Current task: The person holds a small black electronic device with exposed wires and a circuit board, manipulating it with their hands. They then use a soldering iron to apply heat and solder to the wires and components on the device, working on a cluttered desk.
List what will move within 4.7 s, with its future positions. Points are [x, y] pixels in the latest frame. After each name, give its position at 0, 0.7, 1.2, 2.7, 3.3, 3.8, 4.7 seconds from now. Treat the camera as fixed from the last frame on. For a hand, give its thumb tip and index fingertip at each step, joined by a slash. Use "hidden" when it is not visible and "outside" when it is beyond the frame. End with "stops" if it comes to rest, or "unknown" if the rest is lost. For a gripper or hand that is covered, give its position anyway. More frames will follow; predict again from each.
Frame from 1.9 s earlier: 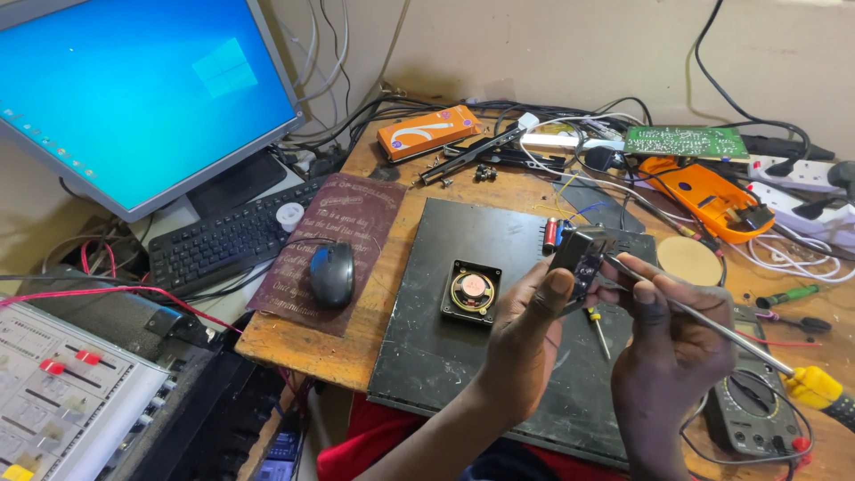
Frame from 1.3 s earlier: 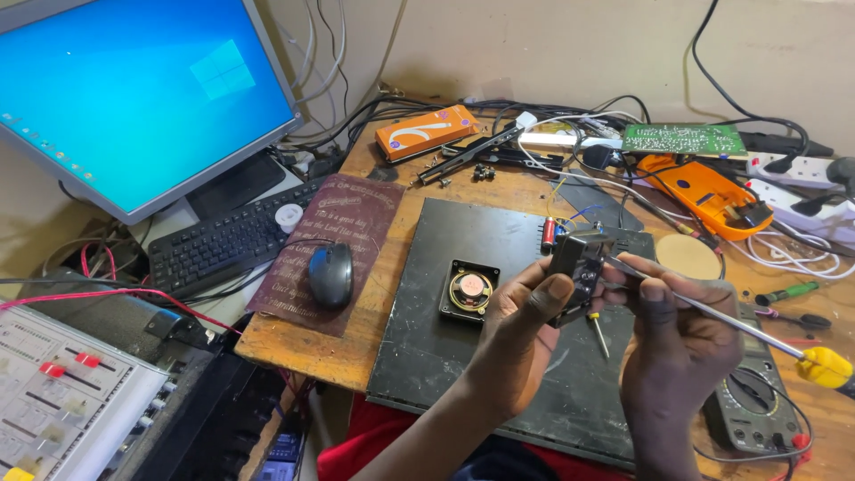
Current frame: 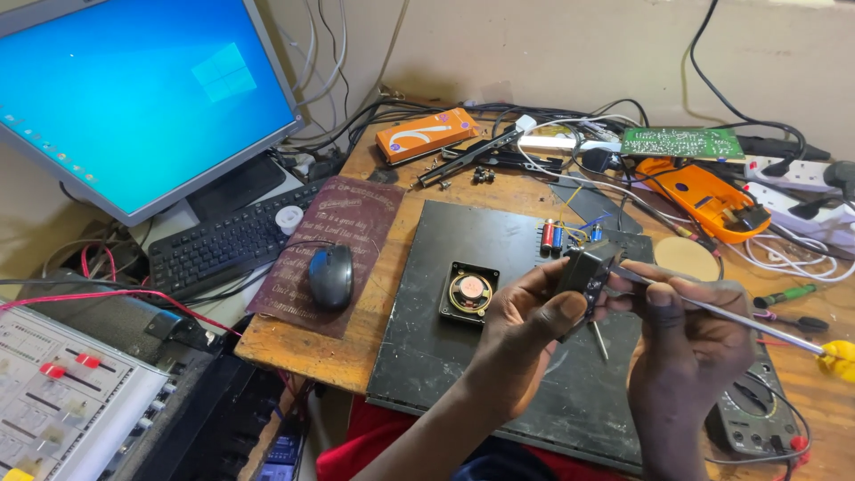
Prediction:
small black device with exposed wires: [586, 279] [590, 278] [587, 276] [616, 323] [590, 331] [582, 334] [570, 339]
large screwdriver with black and yellow grip: [823, 353] [827, 374] [830, 373] [741, 261] [729, 270] stops
small yellow and black screwdriver: [596, 331] [596, 331] [596, 331] [596, 331] [596, 331] [596, 331] [599, 265]
left hand: [578, 300]/[600, 269] [577, 299]/[597, 261] [577, 301]/[594, 262] [606, 370]/[603, 289] [587, 381]/[577, 309] [577, 375]/[575, 307] [570, 388]/[558, 311]
right hand: [658, 285]/[678, 288] [660, 288]/[684, 295] [660, 287]/[684, 290] [783, 311]/[758, 314] [770, 314]/[760, 299] [640, 328]/[634, 302] [587, 289]/[593, 294]

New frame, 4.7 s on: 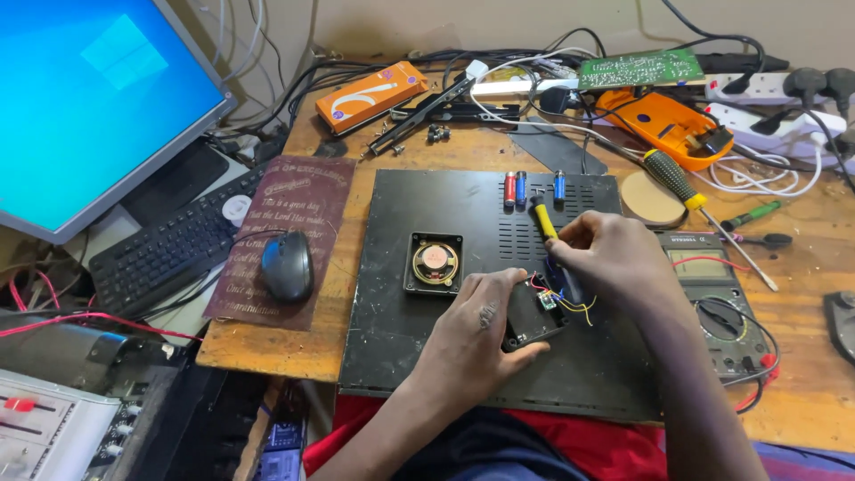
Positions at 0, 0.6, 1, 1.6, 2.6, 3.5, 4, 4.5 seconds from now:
small black device with exposed wires: [532, 311] [523, 312] [527, 302] [531, 301] [665, 279] stops
small yellow and black screwdriver: [549, 231] [592, 222] [584, 246] stops
bundle of solder wire: hidden hidden hidden hidden [846, 344] [770, 309] [747, 306] [727, 297]
left hand: [543, 353]/[522, 276] [546, 363]/[514, 276] [520, 348]/[516, 333] [523, 350]/[514, 320] [796, 384]/[795, 363] [828, 307]/[826, 305] [792, 312]/[775, 314] [753, 298]/[714, 314]
right hand: [552, 246]/[559, 250] [599, 242]/[594, 227] [588, 265]/[591, 250] [594, 268]/[604, 247] [847, 348]/outside [800, 334]/[812, 321] outside outside

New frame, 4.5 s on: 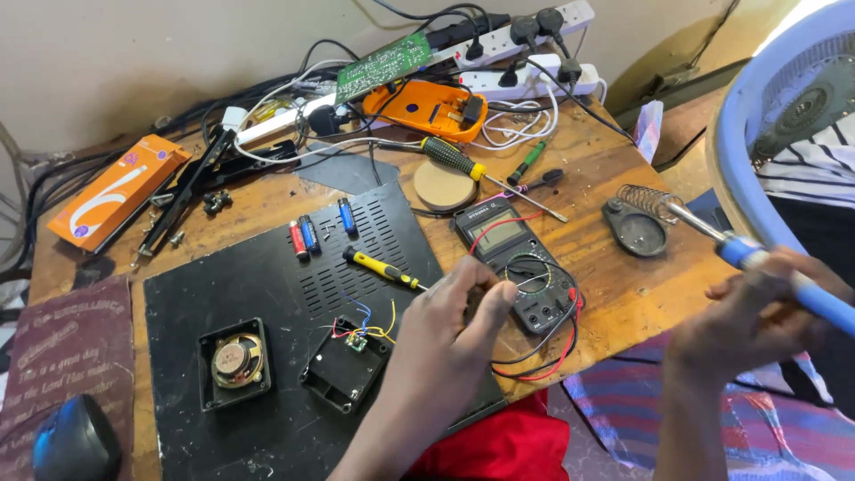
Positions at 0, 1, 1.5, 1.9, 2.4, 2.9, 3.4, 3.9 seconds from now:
small black device with exposed wires: [346, 369] [281, 404] [288, 401] [284, 399] [294, 393] [298, 390] [305, 386] [311, 383]
bundle of solder wire: [497, 287] [321, 414] [322, 416] [315, 414] [324, 412] [325, 413] [322, 406] [328, 412]
blue soldering iron: [743, 254] [401, 397] [397, 398] [398, 394] [398, 394] [402, 392] [419, 385] [412, 388]
left hand: [507, 286]/[492, 310] [314, 422]/[298, 427] [316, 420]/[301, 425] [308, 418]/[292, 423] [314, 414]/[297, 425] [316, 412]/[299, 425] stops
right hand: [785, 260]/[777, 276] [472, 350]/[494, 345] [467, 350]/[487, 347] [464, 348]/[486, 344] [462, 350]/[481, 349] [463, 348]/[485, 346] [475, 343]/[497, 341] [466, 348]/[486, 347]

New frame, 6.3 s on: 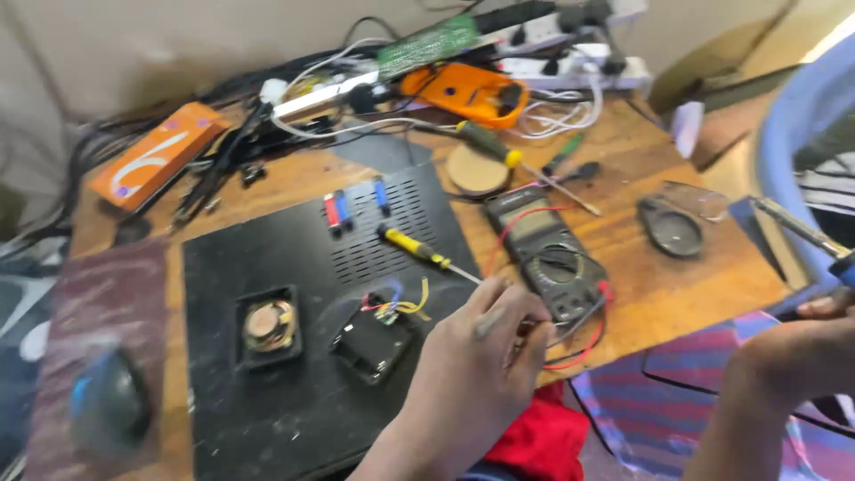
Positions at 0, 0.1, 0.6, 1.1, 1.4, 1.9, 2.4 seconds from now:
bundle of solder wire: [554, 331] [578, 324] [636, 290] [599, 258] [618, 244] [682, 242] [642, 237]
blue soldering iron: [846, 267] outside [809, 226] [800, 219] [800, 219] [800, 219] hidden
left hand: [544, 328]/[539, 327] [563, 328]/[558, 328] [617, 285]/[649, 275] [596, 247]/[592, 203] [612, 241]/[595, 184] [608, 265]/[616, 230] [439, 319]/[403, 240]
right hand: [849, 304]/[840, 330] outside/[845, 321] [841, 228]/[847, 239] [633, 286]/[645, 258] [615, 262]/[609, 252] [676, 252]/[677, 235] [633, 254]/[639, 230]

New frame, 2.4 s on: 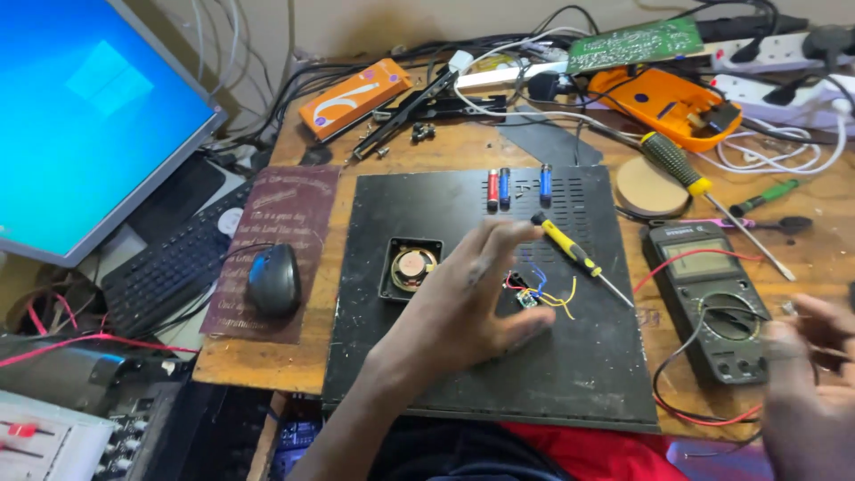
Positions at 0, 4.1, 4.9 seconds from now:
small black device with exposed wires: [518, 297] [509, 313] [508, 312]
bundle of solder wire: [794, 313] [803, 338] [803, 338]
blue soldering iron: hidden outside [734, 267]
left hand: [553, 324]/[543, 238] [505, 294]/[510, 294] [511, 299]/[508, 296]
right hand: [776, 328]/[792, 304] outside [703, 336]/[719, 306]

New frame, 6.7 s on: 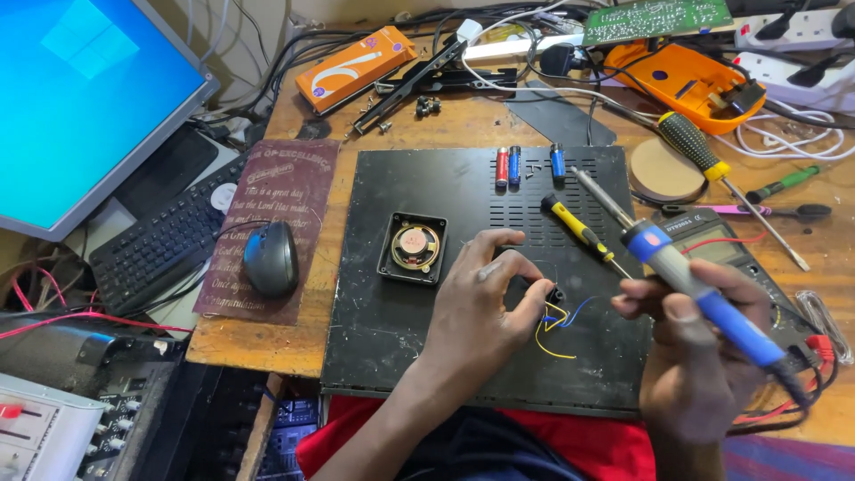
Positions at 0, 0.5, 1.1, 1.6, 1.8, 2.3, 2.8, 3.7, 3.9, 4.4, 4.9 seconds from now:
small black device with exposed wires: [529, 297] [526, 295] [514, 302] [524, 300] [527, 303] [535, 303] [529, 295] [526, 291] [527, 290] [523, 293] [525, 321]
blue soldering iron: [649, 243] [646, 232] [581, 201] [628, 246] [628, 251] [704, 246] [694, 294] [682, 342] [672, 347] stops
left hand: [546, 284]/[534, 284] [533, 285]/[522, 286] [569, 369]/[497, 261] [532, 343]/[520, 274] [540, 347]/[539, 283] [531, 335]/[558, 327] [518, 282]/[521, 283] [531, 301]/[521, 300] [531, 305]/[521, 304] [533, 307]/[526, 310] [541, 344]/[550, 301]
right hand: [680, 304]/[702, 271] [654, 291]/[682, 267] [545, 274]/[574, 232] [585, 310]/[634, 270] [577, 320]/[626, 278] [657, 315]/[716, 301] [787, 358]/[772, 319] [718, 366]/[740, 362] [706, 365]/[732, 365] stops

